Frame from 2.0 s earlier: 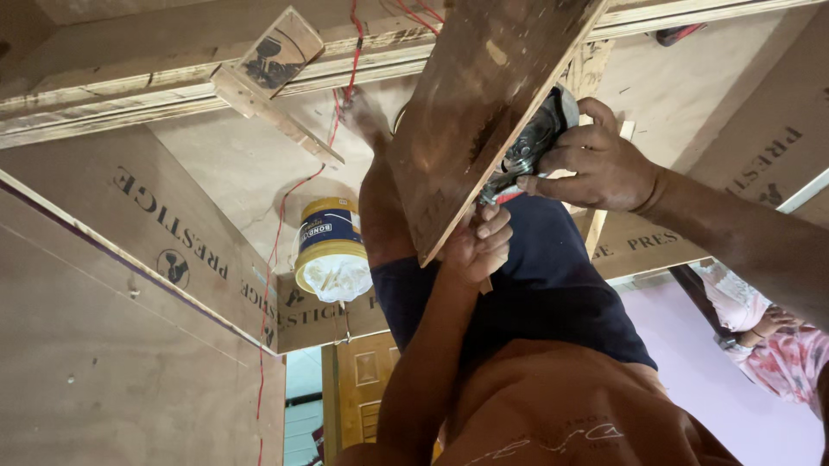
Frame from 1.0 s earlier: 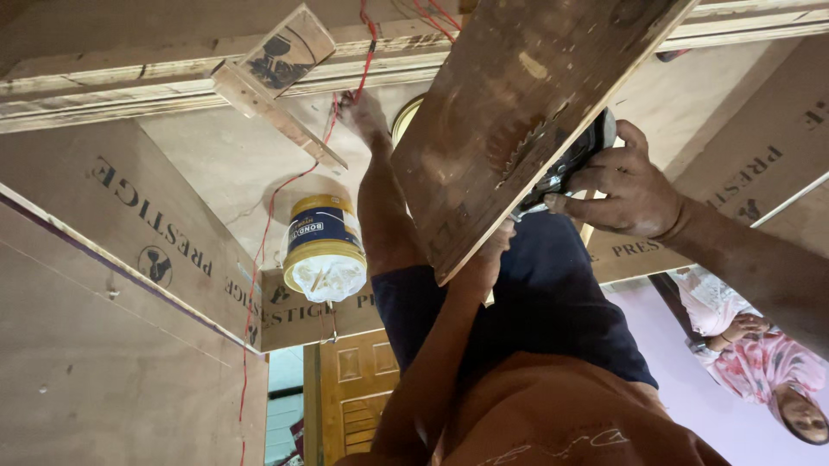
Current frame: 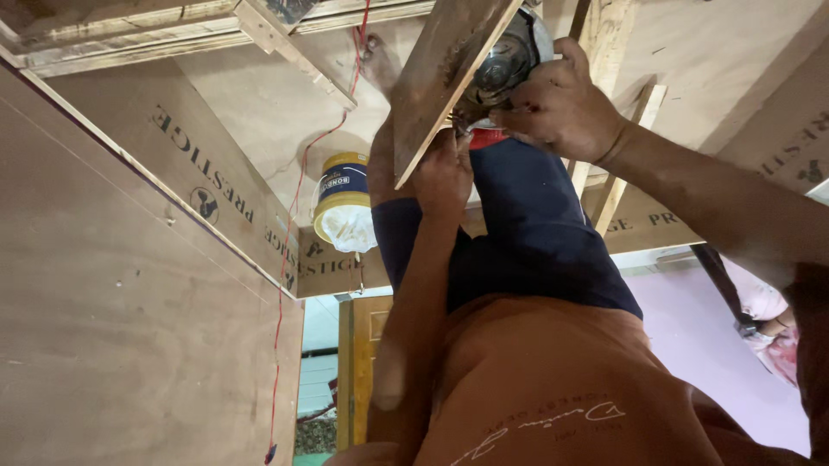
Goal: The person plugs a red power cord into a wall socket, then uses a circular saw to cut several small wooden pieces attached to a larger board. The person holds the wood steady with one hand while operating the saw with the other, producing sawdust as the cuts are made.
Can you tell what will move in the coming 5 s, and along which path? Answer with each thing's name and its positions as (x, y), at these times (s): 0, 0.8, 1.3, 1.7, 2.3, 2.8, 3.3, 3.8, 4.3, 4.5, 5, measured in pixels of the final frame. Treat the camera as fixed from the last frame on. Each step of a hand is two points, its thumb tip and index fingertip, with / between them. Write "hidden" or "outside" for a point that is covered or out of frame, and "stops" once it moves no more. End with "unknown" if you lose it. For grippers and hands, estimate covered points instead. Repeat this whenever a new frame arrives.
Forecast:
red-handled circular saw with plywood base: (499, 65) (511, 61) (538, 63) (520, 52) (537, 58) (553, 86) (512, 39) (454, 76) outside outside (668, 44)
red power cord: (356, 71) (356, 71) (356, 71) (356, 71) (356, 71) (356, 71) (356, 71) (356, 71) (356, 71) (356, 71) outside
left hand: (467, 133)/(450, 120) (454, 128)/(464, 147) (472, 128)/(476, 137) (464, 118)/(477, 131) (484, 133)/(493, 130) (497, 160)/(498, 166) (486, 127)/(469, 120) (478, 111)/(466, 94) (631, 102)/(606, 52) (429, 155)/(418, 131) (393, 5)/outside
right hand: (513, 133)/(497, 126) (516, 138)/(506, 124) (519, 140)/(518, 120) (514, 134)/(507, 118) (554, 70)/(546, 55) (567, 66)/(554, 53) (545, 31)/(539, 16) (533, 56)/(518, 23) (677, 38)/outside (782, 55)/(809, 2) (720, 125)/(727, 116)

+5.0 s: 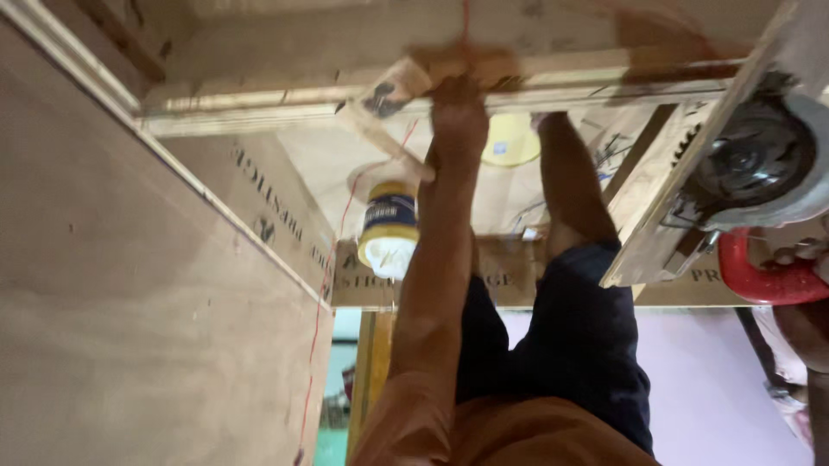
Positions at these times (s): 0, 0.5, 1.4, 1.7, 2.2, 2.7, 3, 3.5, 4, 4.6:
red-handled circular saw with plywood base: (764, 175) (758, 174) (743, 171) (681, 174) (665, 180) (570, 189) (515, 186) (490, 156) (476, 125) (473, 101)
T-shaped wooden guide: (378, 110) (399, 124) (240, 242) (264, 117) (354, 82) stops
red power cord: (464, 65) (425, 139) stops
left hand: (480, 88)/(477, 75) (394, 131)/(412, 103) (284, 254)/(266, 238) (279, 176)/(275, 183) (342, 122)/(341, 82) (352, 119)/(360, 84) (356, 117)/(364, 81) (368, 135)/(368, 85) (366, 138)/(367, 91) (369, 121)/(370, 97)

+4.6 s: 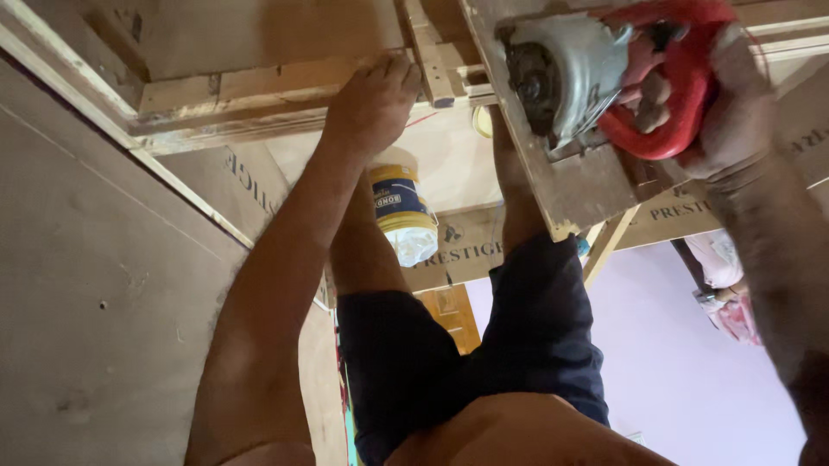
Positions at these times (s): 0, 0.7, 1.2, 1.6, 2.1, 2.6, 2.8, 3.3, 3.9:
red-handled circular saw with plywood base: (589, 78) (573, 60) (554, 57) (543, 49) (534, 47) (535, 40) (536, 42) (535, 35) (551, 23)
T-shaped wooden guide: (430, 62) (440, 60) (441, 59) (445, 59) (444, 59) (443, 59) (441, 56) (439, 54) (435, 35)
left hand: (410, 102)/(411, 74) (409, 96)/(411, 74) (414, 101)/(415, 72) (421, 94)/(420, 70) (421, 97)/(420, 72) (417, 97)/(416, 73) (419, 96)/(417, 72) (417, 95)/(418, 72) (414, 82)/(406, 65)
right hand: (735, 45)/(660, 58) outside/(631, 12) outside/(578, 3) outside outside outside outside outside outside

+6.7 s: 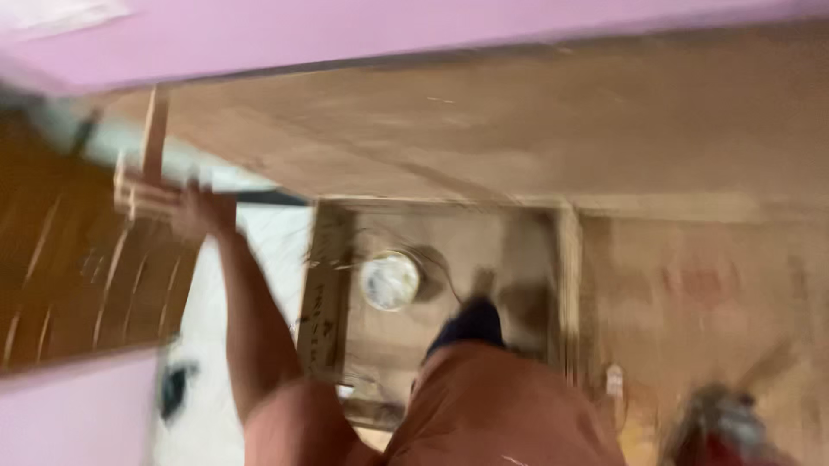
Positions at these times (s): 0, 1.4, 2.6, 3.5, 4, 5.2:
red-handled circular saw with plywood base: (723, 427) (604, 450) (597, 428) (593, 390) (591, 379) (601, 371)
T-shaped wooden guide: (149, 175) (564, 342) (558, 334) (558, 339) stops
left hand: (198, 178)/(168, 174) (546, 332)/(558, 331) (542, 326)/(553, 326) (541, 333)/(550, 331) (545, 339)/(551, 336) (545, 339)/(549, 336)
right hand: (787, 389)/(748, 379) outside outside/(601, 453) (630, 427)/(610, 405) (626, 405)/(611, 391) (627, 387)/(616, 381)

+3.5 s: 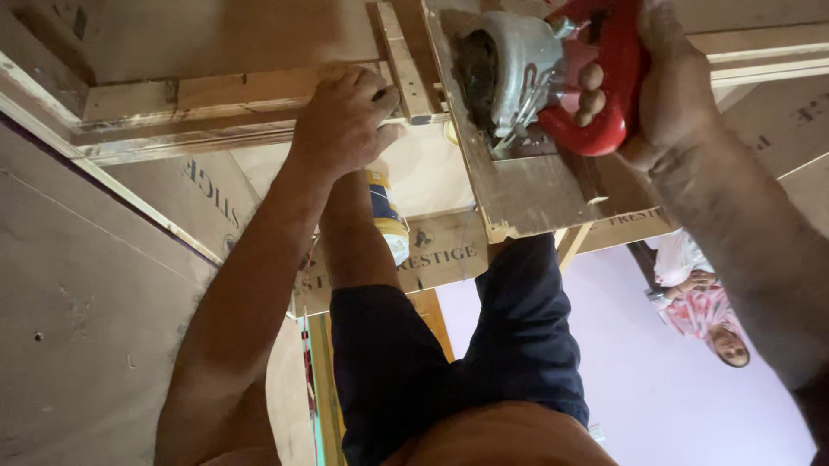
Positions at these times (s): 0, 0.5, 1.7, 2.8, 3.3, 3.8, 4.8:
red-handled circular saw with plywood base: (538, 78) (511, 71) (497, 52) (648, 25) (592, 53) (591, 68) (587, 72)
right hand: outside/(586, 27) outside/(553, 10) outside/(529, 3) outside outside/(673, 12) outside/(663, 24) outside/(654, 17)

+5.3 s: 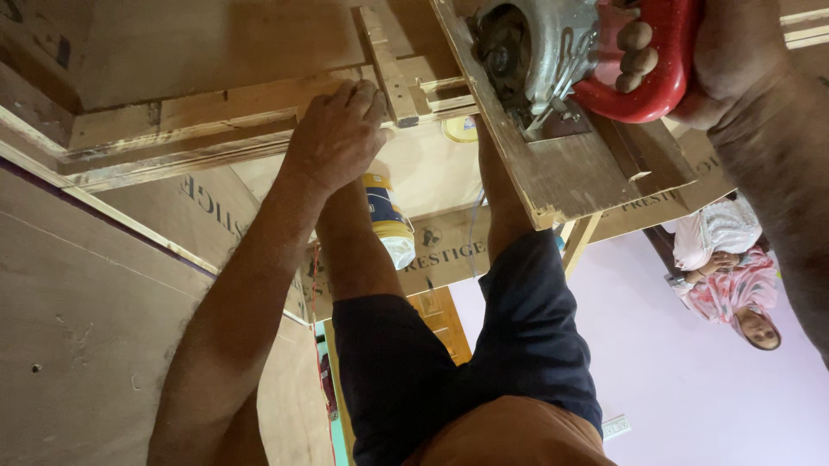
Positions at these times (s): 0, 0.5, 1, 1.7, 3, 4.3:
red-handled circular saw with plywood base: (567, 58) (529, 69) (491, 76) (482, 63) (460, 32) (645, 15)
left hand: (384, 137)/(374, 98) (389, 140)/(380, 100) (399, 140)/(388, 98) (404, 140)/(389, 99) (402, 144)/(389, 103) (380, 144)/(376, 107)
right hand: outside outside/(577, 3) outside/(528, 16) outside/(520, 4) outside outside/(750, 1)

